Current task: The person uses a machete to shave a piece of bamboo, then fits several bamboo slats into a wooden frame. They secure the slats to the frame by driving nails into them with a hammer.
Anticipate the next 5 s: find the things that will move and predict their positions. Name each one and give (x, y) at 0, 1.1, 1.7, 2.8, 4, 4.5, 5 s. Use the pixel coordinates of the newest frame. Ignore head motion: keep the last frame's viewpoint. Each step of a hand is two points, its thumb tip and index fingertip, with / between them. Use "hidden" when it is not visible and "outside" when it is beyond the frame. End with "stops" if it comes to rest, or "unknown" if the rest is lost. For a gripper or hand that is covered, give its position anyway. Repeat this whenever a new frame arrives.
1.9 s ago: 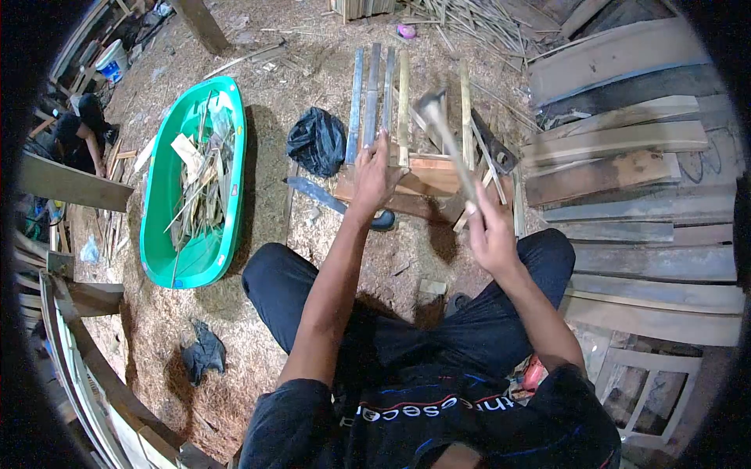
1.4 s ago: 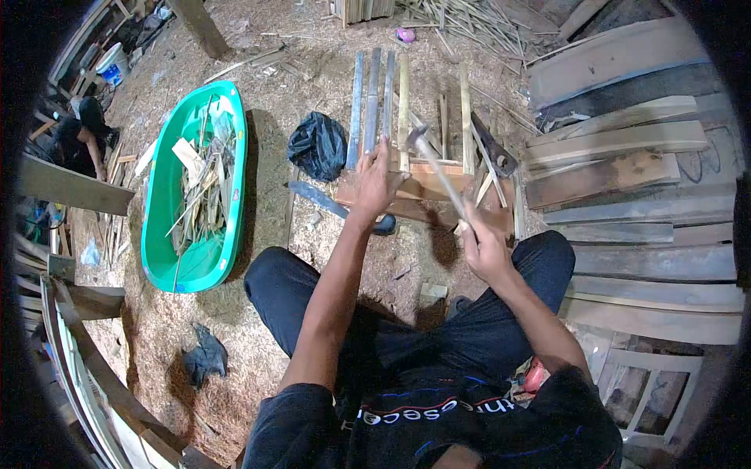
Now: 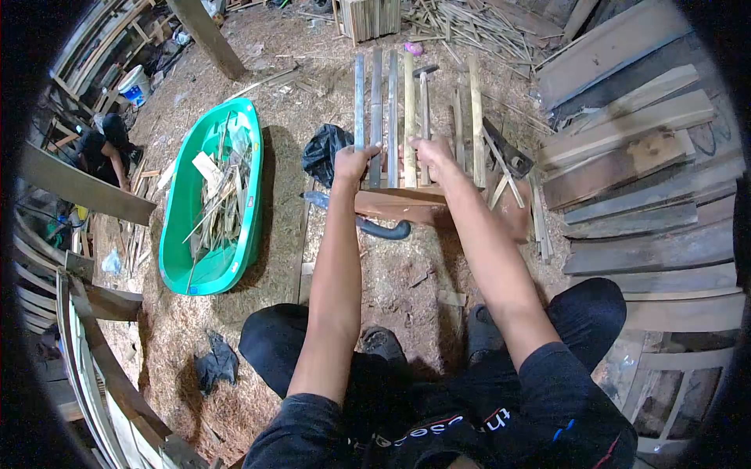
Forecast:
hammer with wooden handle: (425, 117) (431, 136) (425, 140) (425, 142) (433, 138) stops
left hand: (380, 144)/(378, 152) (378, 170)/(381, 171) (375, 169)/(380, 171) (374, 163)/(379, 168) (358, 150)/(375, 164) (371, 153)/(378, 169) (370, 151)/(376, 168)
right hand: (406, 141)/(422, 142) (414, 159)/(408, 158) (401, 174)/(401, 169) (399, 170)/(400, 168) (409, 158)/(406, 159) stops

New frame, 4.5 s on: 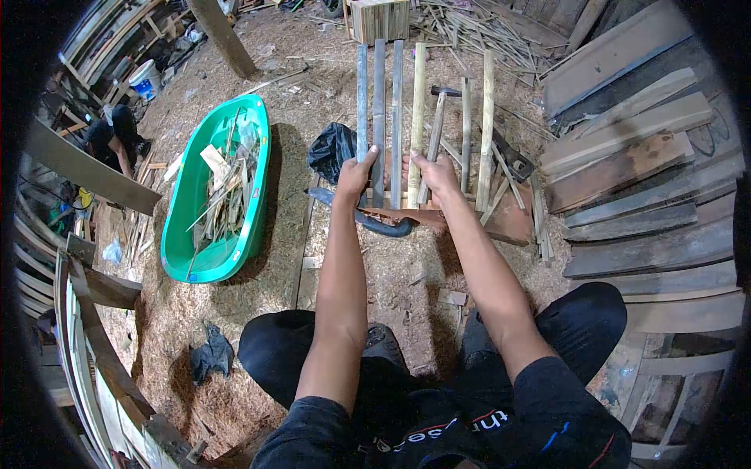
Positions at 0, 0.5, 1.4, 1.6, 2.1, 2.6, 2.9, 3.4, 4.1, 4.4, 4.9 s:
hammer with wooden handle: (435, 136) (434, 138) (496, 113) (504, 138) (496, 134) (471, 101) (441, 122) (432, 126) (425, 135) (409, 125) (385, 134)
left hand: (376, 147)/(382, 163) (375, 145)/(381, 163) (372, 150)/(375, 153) (366, 155)/(374, 159) (355, 154)/(373, 161) (366, 157)/(366, 177) (369, 170)/(371, 186) (368, 167)/(369, 186) (366, 164)/(369, 180) (368, 166)/(371, 180) (368, 166)/(371, 174)
right hand: (412, 153)/(410, 155) (412, 153)/(409, 157) (486, 139)/(490, 139) (487, 152)/(491, 157) (481, 150)/(480, 155) (452, 125)/(449, 130) (437, 126)/(431, 132) (429, 134)/(424, 141) (423, 144)/(421, 151) (409, 145)/(405, 148) (388, 156)/(388, 158)

